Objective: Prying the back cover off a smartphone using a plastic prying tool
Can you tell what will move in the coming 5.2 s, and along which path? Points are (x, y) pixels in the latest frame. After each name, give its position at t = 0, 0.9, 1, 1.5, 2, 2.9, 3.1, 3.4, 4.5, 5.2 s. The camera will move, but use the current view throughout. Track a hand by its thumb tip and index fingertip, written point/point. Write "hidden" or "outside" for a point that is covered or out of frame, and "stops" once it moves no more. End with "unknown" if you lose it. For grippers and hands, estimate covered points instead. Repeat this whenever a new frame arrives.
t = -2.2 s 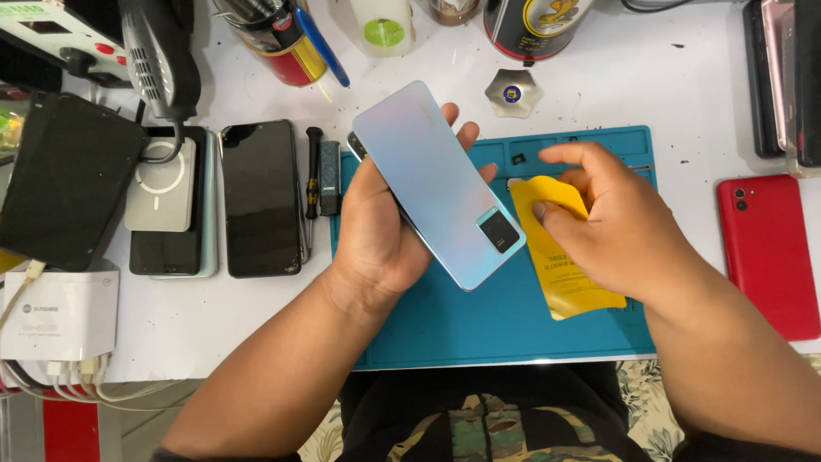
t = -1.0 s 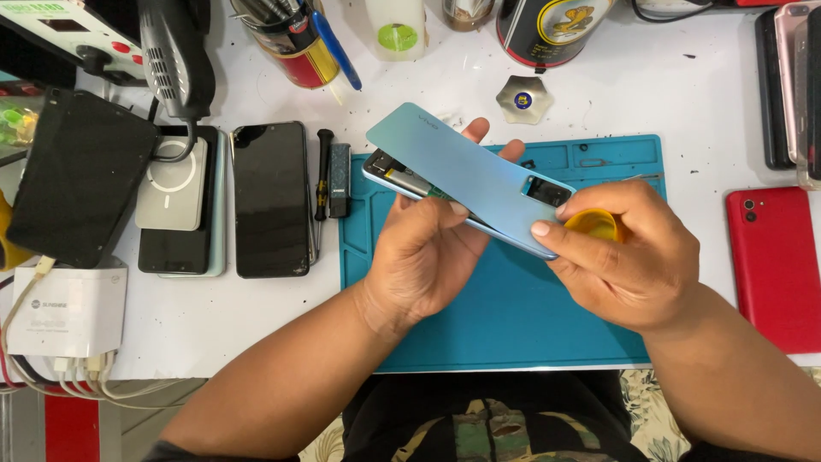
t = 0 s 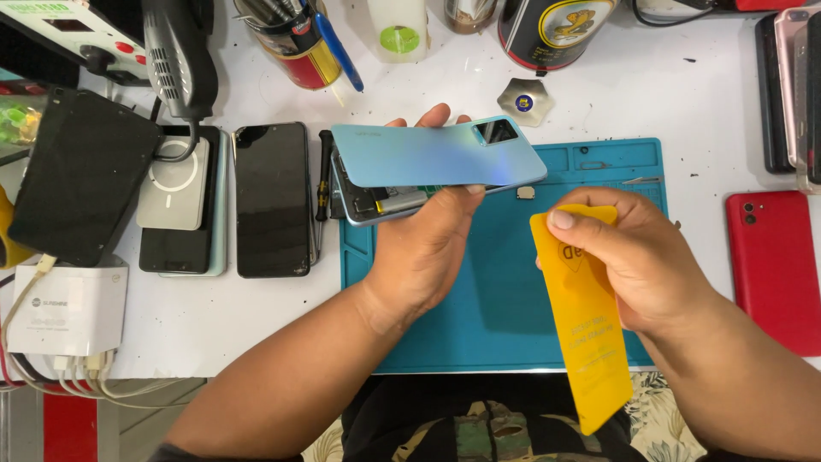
light blue Vivo smartphone: (436, 164) (464, 190) (471, 194) (471, 198) (472, 209) (476, 201) (459, 182) (446, 169) (462, 188) (530, 178)
yellow plastic prying sheet: (584, 314) (562, 299) (557, 299) (554, 270) (559, 275) (589, 315) (552, 282) (597, 236) (593, 239) (633, 202)
left hand: (470, 185)/(407, 128) (512, 218)/(430, 148) (518, 224)/(438, 152) (519, 228)/(439, 169) (521, 243)/(439, 173) (529, 228)/(459, 177) (497, 210)/(429, 144) (477, 200)/(421, 124) (505, 224)/(435, 136) (383, 308)/(514, 115)
right hand: (553, 218)/(544, 227) (555, 198)/(541, 209) (547, 205)/(541, 220) (557, 195)/(556, 203) (569, 188)/(569, 198) (539, 221)/(526, 240) (563, 206)/(556, 207) (601, 182)/(606, 150) (585, 181)/(603, 160) (631, 149)/(659, 121)

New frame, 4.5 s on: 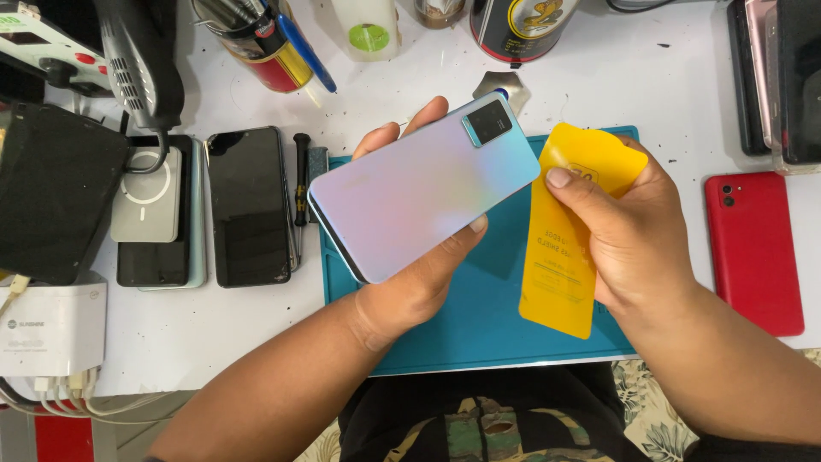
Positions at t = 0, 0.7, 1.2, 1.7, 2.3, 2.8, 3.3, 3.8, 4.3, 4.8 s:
light blue Vivo smartphone: (425, 187) (496, 173) (516, 183) (513, 182) (515, 183) (492, 239) (484, 257) (481, 253) (491, 259) (499, 274)
yellow plastic prying sheet: (567, 231) (605, 191) (633, 186) (615, 172) (602, 195) (586, 224) (600, 222) (604, 225) (608, 207) (613, 214)
left hand: (472, 221)/(393, 136) (334, 317)/(476, 110) (475, 202)/(509, 156) (475, 187)/(500, 153) (479, 193)/(498, 171) (458, 176)/(541, 231) (472, 190)/(532, 266) (467, 183)/(541, 240) (476, 192)/(551, 242) (493, 205)/(549, 293)
right hand: (556, 172)/(574, 150) (600, 138)/(627, 108) (625, 130)/(636, 108) (610, 136)/(607, 148) (600, 149)/(592, 152) (588, 174)/(558, 177) (568, 200)/(570, 184) (580, 198)/(594, 158) (571, 189)/(574, 162) (572, 188)/(587, 193)

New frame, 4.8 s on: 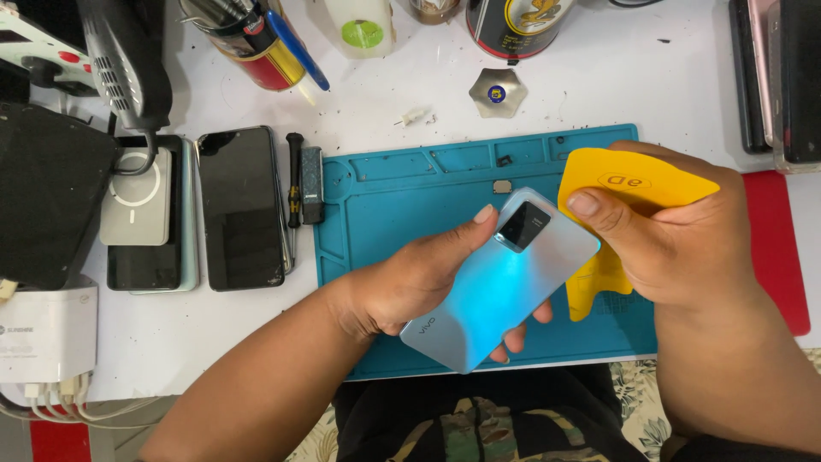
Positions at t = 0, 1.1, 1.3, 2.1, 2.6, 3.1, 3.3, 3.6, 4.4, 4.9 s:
light blue Vivo smartphone: (499, 280) (490, 274) (492, 274) (498, 292) (497, 287) (499, 294) (496, 291) (494, 292) (514, 336) (497, 332)
yellow plastic prying sheet: (616, 218) (619, 203) (617, 198) (613, 194) (630, 192) (636, 200) (630, 203) (617, 205) (580, 234) (606, 174)
left hand: (492, 210)/(550, 300) (488, 210)/(543, 267) (489, 207)/(548, 265) (504, 219)/(550, 296) (494, 217)/(551, 279) (506, 228)/(551, 288) (502, 225)/(550, 286) (501, 220)/(545, 299) (545, 264)/(552, 370) (489, 218)/(552, 301)
right hand: (573, 191)/(588, 197) (575, 223)/(573, 180) (565, 209)/(569, 188) (557, 203)/(560, 181) (569, 214)/(571, 192) (582, 234)/(570, 211) (574, 230)/(562, 204) (562, 223)/(559, 202) (536, 243)/(525, 232) (592, 235)/(555, 183)

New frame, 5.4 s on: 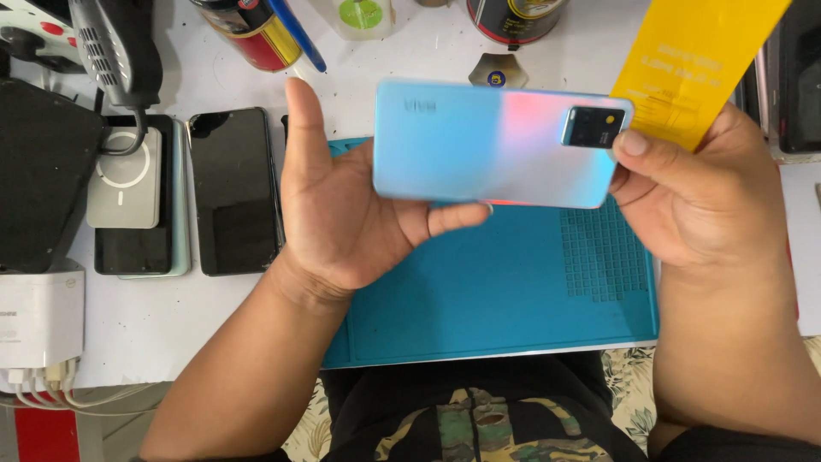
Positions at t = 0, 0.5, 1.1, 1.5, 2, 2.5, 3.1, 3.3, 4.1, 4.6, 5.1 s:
light blue Vivo smartphone: (498, 146) (393, 122) (408, 127) (423, 132) (431, 137) (416, 138) (447, 162) (435, 146) (445, 182) (468, 178) (501, 194)
yellow plastic prying sheet: (693, 51) (602, 131) (619, 139) (629, 133) (611, 127) (653, 121) (693, 133) (637, 88) (718, 129) (639, 226) (625, 201)
left hand: (292, 95)/(468, 100) (381, 140)/(421, 82) (444, 154)/(456, 115) (455, 160)/(474, 120) (458, 157)/(474, 120) (453, 163)/(445, 114) (481, 186)/(493, 146) (436, 154)/(469, 115) (351, 125)/(496, 169) (379, 141)/(521, 157) (451, 165)/(534, 179)
right hand: (622, 141)/(620, 97) (514, 219)/(518, 162) (518, 216)/(544, 163) (522, 215)/(553, 153) (521, 209)/(522, 173) (518, 207)/(557, 153) (539, 194)/(600, 147) (582, 176)/(627, 101) (716, 166)/(731, 102) (663, 173)/(671, 174) (588, 157)/(584, 174)

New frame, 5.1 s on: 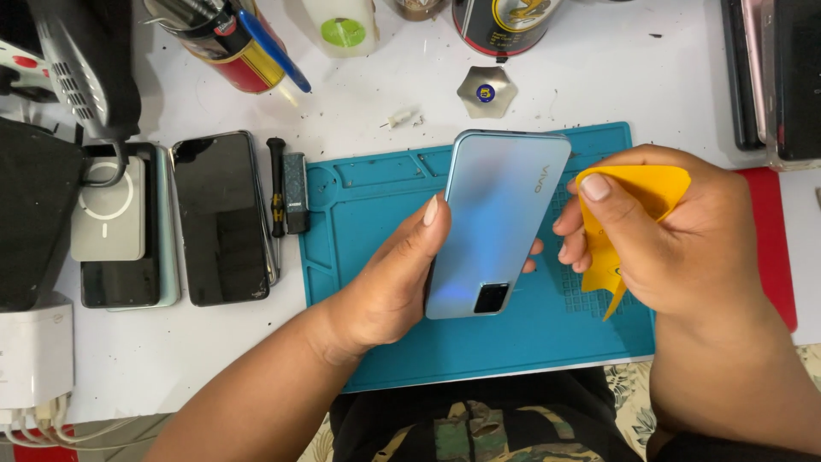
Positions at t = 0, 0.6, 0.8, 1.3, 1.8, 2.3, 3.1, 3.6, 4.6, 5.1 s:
light blue Vivo smartphone: (493, 223) (498, 231) (500, 233) (499, 233) (464, 215) (444, 223) (452, 222) (454, 222) (444, 224) (434, 208)
yellow plastic prying sheet: (621, 225) (610, 232) (613, 229) (593, 243) (559, 260) (550, 270) (555, 256) (554, 252) (549, 261) (564, 258)
left hand: (439, 200)/(527, 203) (450, 209)/(536, 236) (446, 203)/(535, 234) (459, 196)/(524, 225) (393, 178)/(538, 196) (359, 187)/(516, 195) (372, 176)/(511, 191) (381, 180)/(515, 182) (368, 184)/(493, 170) (353, 165)/(486, 148)
right hand: (582, 180)/(579, 195) (571, 188)/(565, 211) (574, 182)/(572, 208) (564, 201)/(566, 215) (525, 225)/(525, 241) (517, 240)/(516, 253) (518, 245)/(523, 252) (519, 249)/(519, 244) (513, 264)/(521, 273) (525, 236)/(529, 259)

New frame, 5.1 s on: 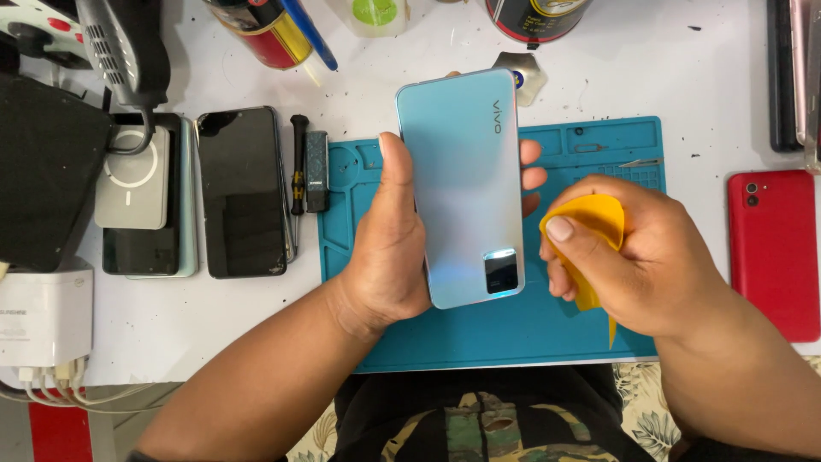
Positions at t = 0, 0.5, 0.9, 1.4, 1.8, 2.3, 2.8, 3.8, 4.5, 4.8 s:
light blue Vivo smartphone: (462, 187) (480, 197) (480, 197) (460, 193) (464, 194) (463, 195) (466, 202) (450, 199) (412, 161) (407, 168)
yellow plastic prying sheet: (590, 246) (588, 234) (587, 235) (574, 246) (583, 244) (581, 243) (579, 249) (568, 261) (530, 283) (570, 266)
left hand: (384, 138)/(518, 129) (408, 152)/(554, 173) (412, 154)/(544, 168) (379, 151)/(519, 149) (384, 154)/(531, 166) (388, 149)/(518, 144) (387, 153)/(526, 160) (370, 147)/(454, 91) (303, 127)/(469, 109) (319, 130)/(414, 84)
right hand: (552, 222)/(553, 247) (546, 217)/(550, 238) (542, 220)/(546, 238) (531, 239)/(534, 260) (534, 234)/(538, 255) (533, 231)/(538, 253) (531, 243)/(535, 262) (525, 259)/(537, 280) (488, 290)/(509, 300) (531, 254)/(528, 264)

